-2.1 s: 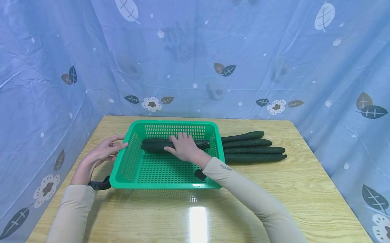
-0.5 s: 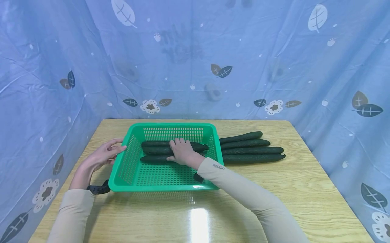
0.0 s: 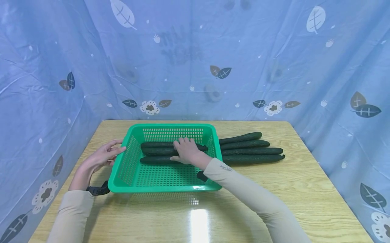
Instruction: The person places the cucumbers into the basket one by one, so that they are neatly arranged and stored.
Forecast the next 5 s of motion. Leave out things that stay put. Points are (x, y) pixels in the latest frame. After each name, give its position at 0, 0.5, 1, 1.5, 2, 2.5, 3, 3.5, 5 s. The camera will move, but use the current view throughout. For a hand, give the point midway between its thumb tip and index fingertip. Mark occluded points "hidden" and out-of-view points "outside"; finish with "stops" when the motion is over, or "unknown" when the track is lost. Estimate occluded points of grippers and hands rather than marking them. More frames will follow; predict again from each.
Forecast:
right hand: (174, 155) (177, 150) (185, 146) (197, 143) (213, 142) (228, 146) (239, 154) (245, 158) (246, 160)

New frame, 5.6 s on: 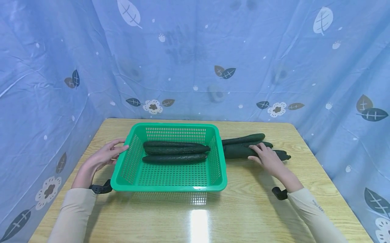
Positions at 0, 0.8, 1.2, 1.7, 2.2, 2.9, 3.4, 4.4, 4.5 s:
thick dark green cucumber: (256, 154) (261, 138) (253, 136) (240, 134) (222, 132) (198, 136) (185, 142) (176, 152) (176, 153)
right hand: (250, 153) (250, 138) (242, 136) (227, 134) (210, 133) (184, 137) (171, 142) (162, 152) (162, 153)

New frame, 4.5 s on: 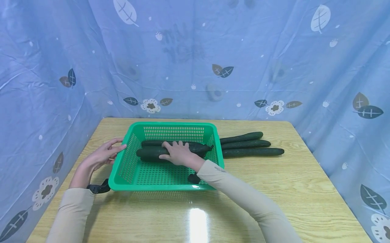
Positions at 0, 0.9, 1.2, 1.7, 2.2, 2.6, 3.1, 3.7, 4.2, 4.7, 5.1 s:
thick dark green cucumber: (174, 152) (174, 163) (174, 167) stops
right hand: (160, 152) (164, 164) (165, 165) (170, 161) (177, 153) (186, 149) (201, 143) (219, 143) (231, 146) (239, 148) (240, 149)

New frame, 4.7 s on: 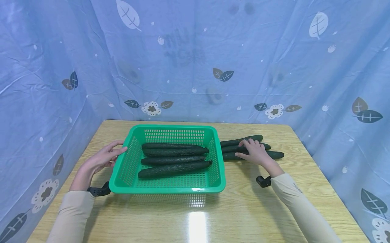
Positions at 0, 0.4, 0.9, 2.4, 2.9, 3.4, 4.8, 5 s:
long dark green cucumber: (251, 155) (251, 155) (251, 155) (255, 150) (258, 144) (254, 142) (222, 146) (216, 148)
right hand: (239, 151) (241, 152) (241, 157) (244, 147) (245, 140) (239, 136) (206, 143) (199, 146)

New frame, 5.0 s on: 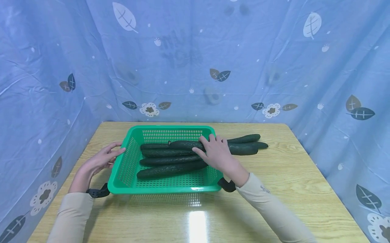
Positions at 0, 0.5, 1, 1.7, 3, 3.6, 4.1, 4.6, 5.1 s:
long dark green cucumber: (213, 147) (199, 156) (177, 165) (170, 171) (170, 182) stops
right hand: (197, 146) (184, 157) (162, 166) (155, 171) (161, 177) (168, 169) (182, 163) (196, 159) (209, 152)

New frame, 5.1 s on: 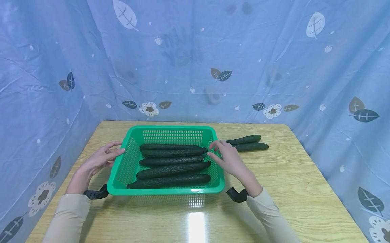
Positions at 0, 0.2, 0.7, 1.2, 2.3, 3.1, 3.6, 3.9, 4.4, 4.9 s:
slender dark green cucumber: (242, 147) (242, 147) (242, 147) (242, 148) (243, 150) (248, 144) (253, 139) (250, 135) (234, 132) (220, 129)
right hand: (210, 153) (217, 151) (234, 146) (237, 147) (236, 150) (238, 141) (243, 136) (240, 132) (224, 130) (210, 128)

